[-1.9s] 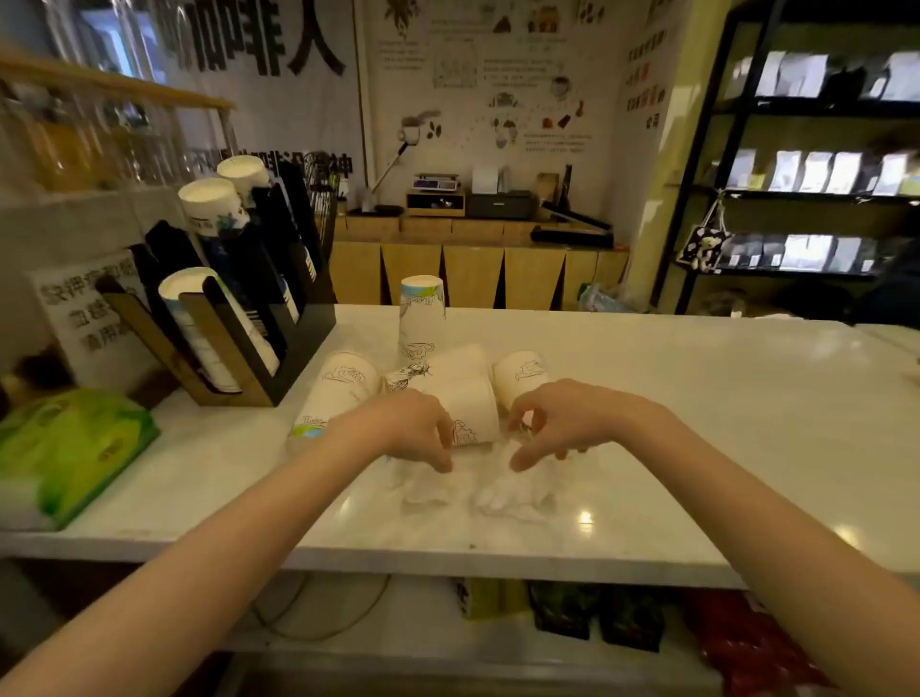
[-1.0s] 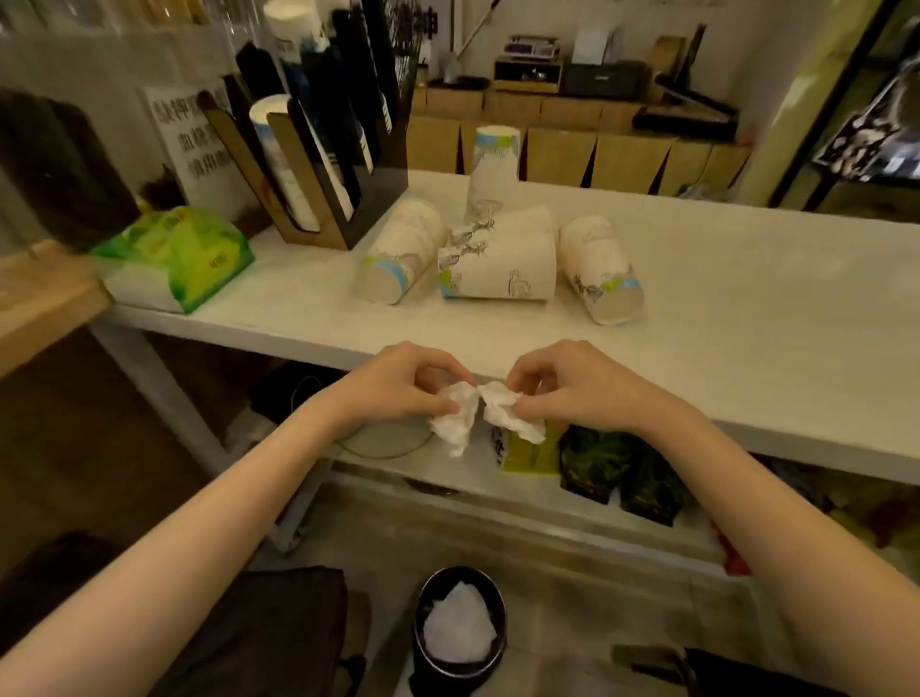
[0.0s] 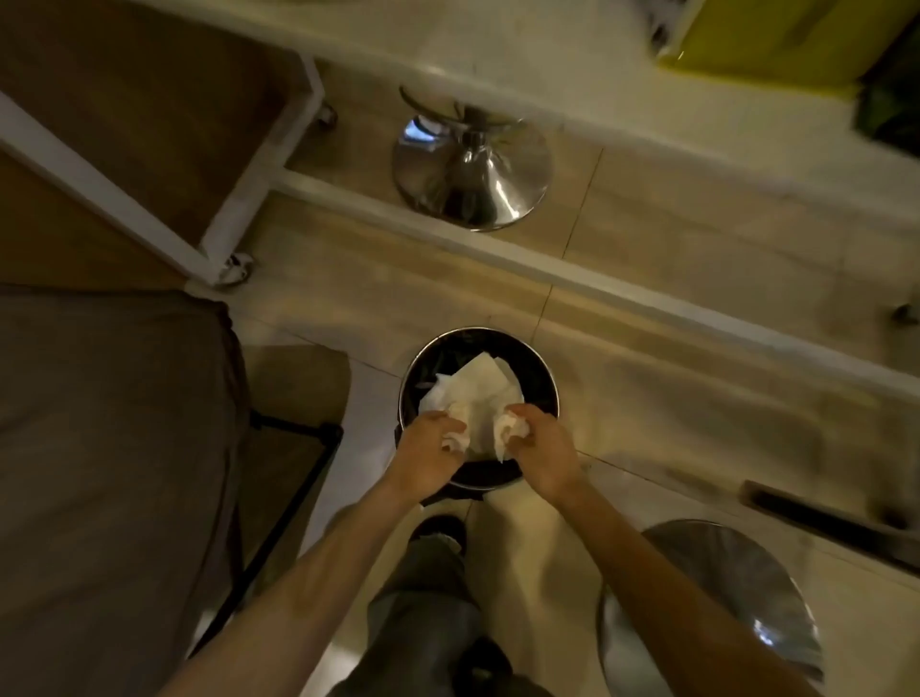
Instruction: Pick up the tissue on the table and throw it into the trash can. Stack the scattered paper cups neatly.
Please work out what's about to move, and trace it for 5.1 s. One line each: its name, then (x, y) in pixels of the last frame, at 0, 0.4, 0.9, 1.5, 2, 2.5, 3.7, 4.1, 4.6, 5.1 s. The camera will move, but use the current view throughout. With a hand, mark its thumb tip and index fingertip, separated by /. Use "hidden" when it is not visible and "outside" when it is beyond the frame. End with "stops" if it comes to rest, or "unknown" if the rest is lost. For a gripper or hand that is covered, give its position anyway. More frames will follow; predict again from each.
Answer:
left hand: (457, 447)/(462, 433) (460, 463)/(467, 424) (520, 439)/(484, 328) unknown
right hand: (512, 436)/(505, 412) (498, 434)/(506, 394) (585, 393)/(587, 293) unknown

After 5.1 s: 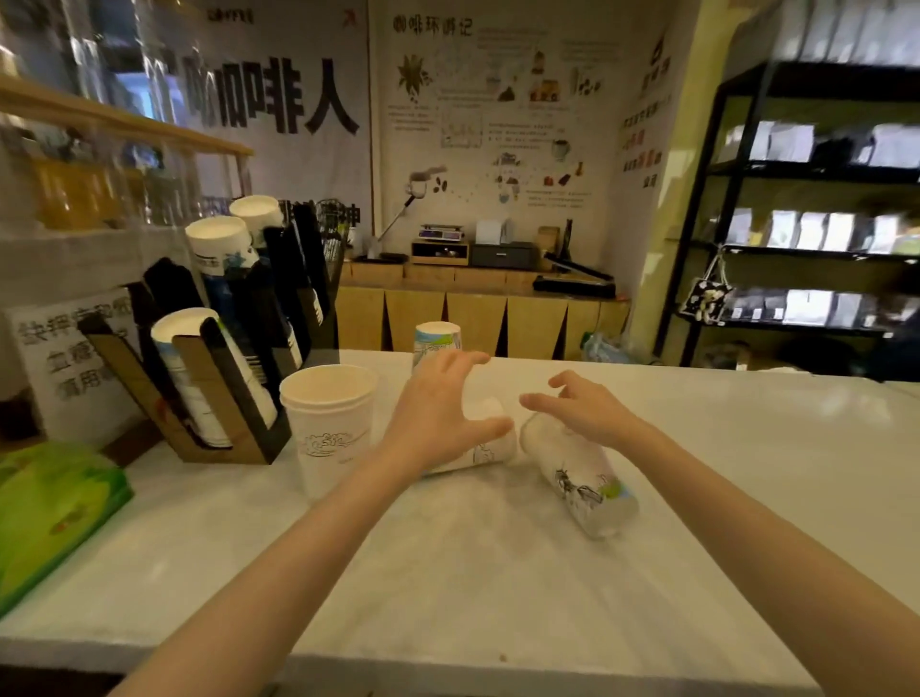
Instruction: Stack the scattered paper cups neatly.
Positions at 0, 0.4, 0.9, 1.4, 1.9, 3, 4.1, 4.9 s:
white printed paper cup: (332, 438) (332, 438) (332, 438) (332, 438) (330, 459) (372, 399) (444, 271) (433, 351)
white printed paper cup: (467, 438) (459, 431) (455, 347) (307, 329) (327, 371) hidden hidden hidden
white printed paper cup: (578, 474) (593, 469) (556, 432) (453, 311) (336, 266) (339, 318) hidden hidden
left hand: (513, 415)/(490, 350) (475, 453)/(476, 391) (486, 359)/(425, 261) (349, 353)/(244, 259) (362, 395)/(275, 316) (347, 334)/(327, 333) (443, 331)/(416, 307) (447, 394)/(411, 374)
right hand: (519, 397)/(549, 381) (542, 448)/(574, 395) (513, 393)/(556, 363) (429, 261)/(480, 226) (326, 252)/(403, 201) (376, 450)/(384, 409) (432, 245)/(460, 195) (421, 329)/(436, 290)

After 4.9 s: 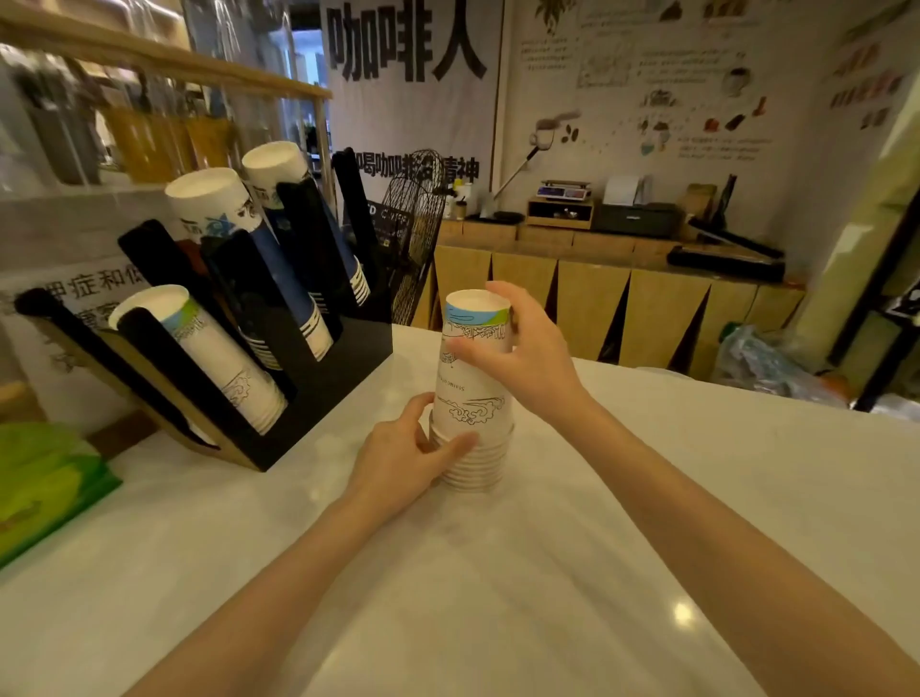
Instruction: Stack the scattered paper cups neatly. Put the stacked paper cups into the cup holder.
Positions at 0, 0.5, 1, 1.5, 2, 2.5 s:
white printed paper cup: (473, 362) (475, 363) (478, 349) (179, 64) outside (49, 248)
short stack of printed paper cups: (470, 467) (485, 458) (450, 442) outside outside outside
left hand: (478, 429)/(444, 386) (499, 482)/(463, 379) (487, 463)/(455, 362) (238, 277)/(174, 142) (91, 318)/(105, 217) (95, 304)/(93, 238)
right hand: (447, 337)/(483, 278) (467, 429)/(478, 340) (459, 453)/(474, 372) (161, 245)/(250, 153) (14, 246)/(33, 176) (179, 281)/(143, 282)

